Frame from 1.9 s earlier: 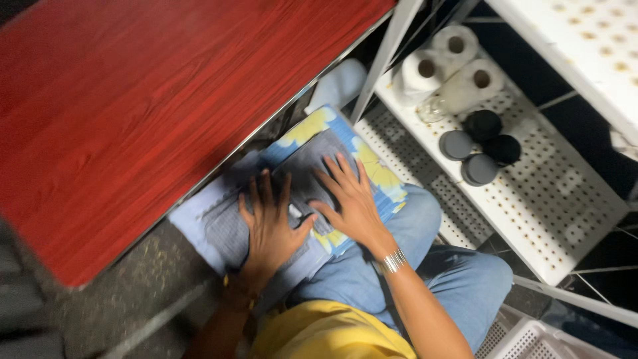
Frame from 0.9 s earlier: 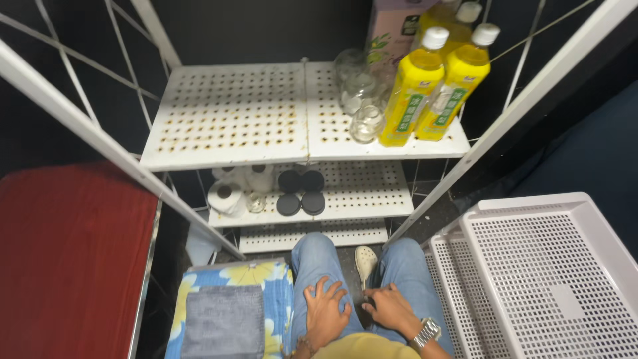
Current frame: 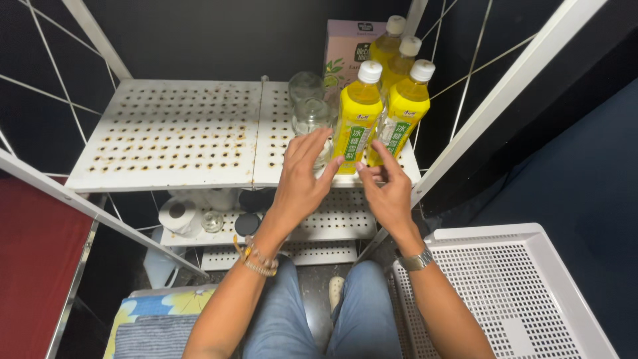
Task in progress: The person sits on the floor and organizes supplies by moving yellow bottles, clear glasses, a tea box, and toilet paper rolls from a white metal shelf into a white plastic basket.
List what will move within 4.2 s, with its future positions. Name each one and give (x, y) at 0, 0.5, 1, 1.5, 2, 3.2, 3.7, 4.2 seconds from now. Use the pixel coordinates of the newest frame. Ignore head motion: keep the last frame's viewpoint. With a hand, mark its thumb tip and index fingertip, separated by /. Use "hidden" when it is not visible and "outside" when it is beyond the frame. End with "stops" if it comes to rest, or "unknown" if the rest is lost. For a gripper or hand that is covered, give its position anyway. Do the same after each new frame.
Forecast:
yellow drink bottle with white cap: (357, 122) (363, 120) (405, 217) (515, 293) (557, 262) (568, 248) stops
left hand: (342, 163)/(331, 136) (356, 153)/(341, 127) (392, 242)/(396, 217) (494, 297)/(506, 275) (527, 275)/(543, 255) (330, 323)/(341, 322) (338, 341)/(342, 340) (338, 344)/(334, 346)
right hand: (361, 171)/(376, 149) (359, 160)/(379, 139) (403, 251)/(434, 238) (488, 303)/(523, 301) (531, 270)/(560, 267) (396, 271)/(393, 266) (329, 279)/(325, 278) (335, 313)/(339, 313)

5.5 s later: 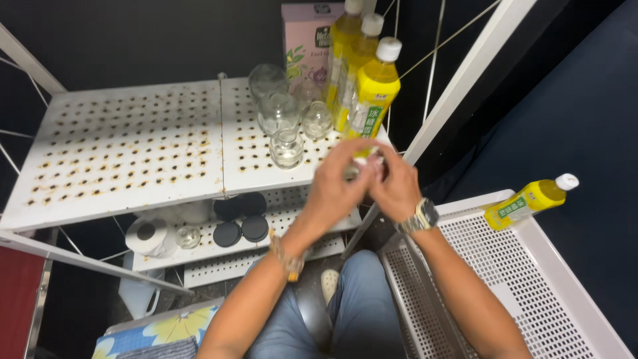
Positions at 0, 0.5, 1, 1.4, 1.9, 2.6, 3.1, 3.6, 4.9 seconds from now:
yellow drink bottle with white cap: (372, 100) (376, 94) (386, 111) (494, 213) (522, 231) (516, 218) (522, 218) (517, 211) (517, 211)
yellow drink bottle with white cap: (356, 72) (356, 72) (356, 72) (356, 72) (356, 72) (356, 72) (356, 72) (356, 72) (372, 106)
left hand: (377, 171)/(376, 153) (370, 117)/(354, 96) (370, 137)/(365, 111) (461, 231)/(465, 204) (511, 239)/(510, 218) (513, 233)/(508, 210) (511, 241)/(496, 218) (458, 238)/(465, 229) (362, 132)/(351, 108)
right hand: (370, 176)/(370, 164) (373, 125)/(403, 92) (376, 140)/(413, 109) (463, 238)/(538, 211) (498, 238)/(549, 234) (498, 229)/(550, 219) (497, 241)/(548, 229) (461, 238)/(464, 236) (366, 126)/(391, 100)

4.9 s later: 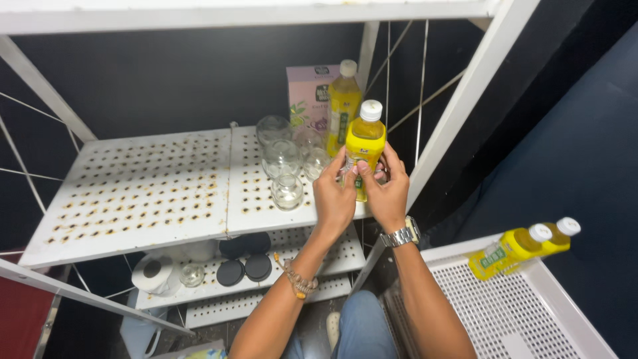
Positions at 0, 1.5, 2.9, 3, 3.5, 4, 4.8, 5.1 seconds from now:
yellow drink bottle with white cap: (364, 150) (488, 262) stops
yellow drink bottle with white cap: (343, 108) (343, 108) (340, 108) (340, 105) (351, 142) (365, 169) (471, 280) (455, 269)
left hand: (355, 173)/(345, 151) (470, 268)/(477, 250) (336, 122)/(329, 107) (343, 120)/(337, 107) (350, 152)/(336, 123) (350, 198)/(345, 161) (447, 285)/(458, 263) (438, 276)/(446, 256)
right hand: (359, 167)/(382, 144) (470, 270)/(505, 273) (337, 108)/(353, 92) (338, 112)/(354, 95) (355, 153)/(373, 127) (364, 197)/(394, 159) (448, 291)/(497, 284) (436, 280)/(478, 274)

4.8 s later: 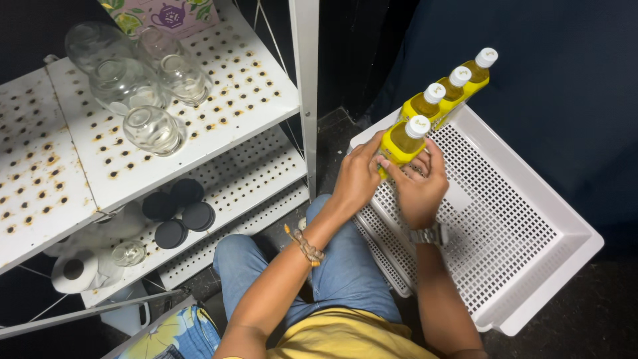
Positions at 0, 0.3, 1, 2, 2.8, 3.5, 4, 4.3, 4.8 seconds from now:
yellow drink bottle with white cap: (401, 148) (385, 142) stops
small round clear glass jar: (154, 131) (154, 131) (154, 131) (154, 131) (154, 131) (162, 127) (371, 220) (434, 228) (463, 146)
left hand: (379, 162)/(384, 135) (371, 155)/(373, 132) (317, 242)/(320, 232) (296, 286)/(300, 288) (147, 197)/(135, 185) (159, 160)/(141, 139) (362, 249)/(353, 219) (422, 250)/(420, 215) (457, 181)/(446, 145)
right hand: (381, 167)/(424, 142) (369, 160)/(407, 138) (375, 186)/(395, 177) (287, 287)/(287, 280) (212, 155)/(212, 139) (172, 153)/(177, 107) (365, 241)/(395, 204) (421, 241)/(454, 218) (444, 155)/(478, 137)

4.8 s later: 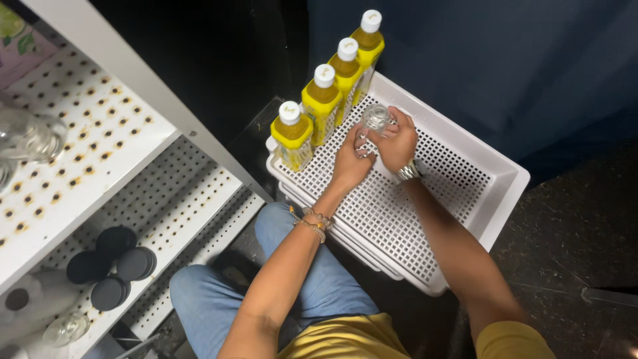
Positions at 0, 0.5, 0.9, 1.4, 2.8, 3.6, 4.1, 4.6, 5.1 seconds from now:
small round clear glass jar: (377, 121) (378, 106) (368, 102) stops
small round clear glass jar: (32, 138) (32, 138) (32, 138) (32, 138) (155, 203) (356, 144) (356, 128) (354, 121) (354, 121)
left hand: (376, 160)/(359, 125) (381, 154)/(366, 114) (333, 204)/(341, 195) (46, 216)/(28, 200) (134, 252)/(102, 230) (356, 175)/(341, 144) (353, 167)/(338, 134) (322, 223)/(326, 208) (49, 290)/(51, 277)
right hand: (362, 134)/(389, 108) (368, 122)/(393, 95) (397, 107)/(392, 102) (105, 202)/(87, 187) (154, 241)/(152, 185) (344, 158)/(375, 137) (348, 145)/(372, 124) (361, 164)/(377, 154) (131, 217)/(123, 203)

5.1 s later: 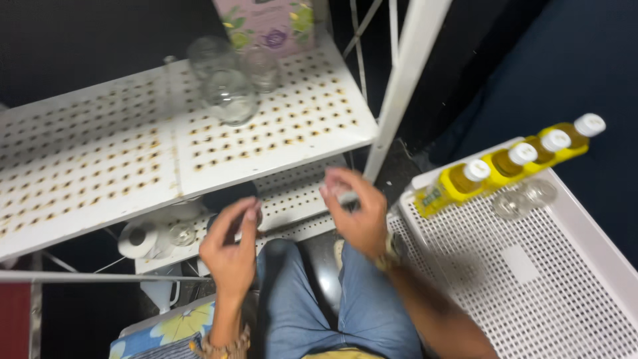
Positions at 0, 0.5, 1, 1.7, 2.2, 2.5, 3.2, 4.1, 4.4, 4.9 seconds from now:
small round clear glass jar: (261, 70) (262, 63) (292, 105) (404, 220) (475, 240) (481, 227) (485, 222) (485, 222) (485, 222) hidden
left hand: (253, 215)/(257, 205) (262, 121)/(256, 102) (278, 123)/(266, 108) (386, 241)/(376, 212) (477, 258)/(472, 232) (476, 245)/(473, 221) (378, 286)/(389, 283) (186, 255)/(177, 252) (161, 247)/(159, 254) (162, 248)/(165, 249)
right hand: (324, 194)/(328, 181) (247, 86)/(253, 38) (280, 136)/(296, 90) (381, 234)/(418, 209) (463, 256)/(499, 244) (467, 242)/(504, 230) (433, 274)/(438, 269) (206, 256)/(207, 243) (171, 250)/(174, 231) (157, 259)/(162, 232)

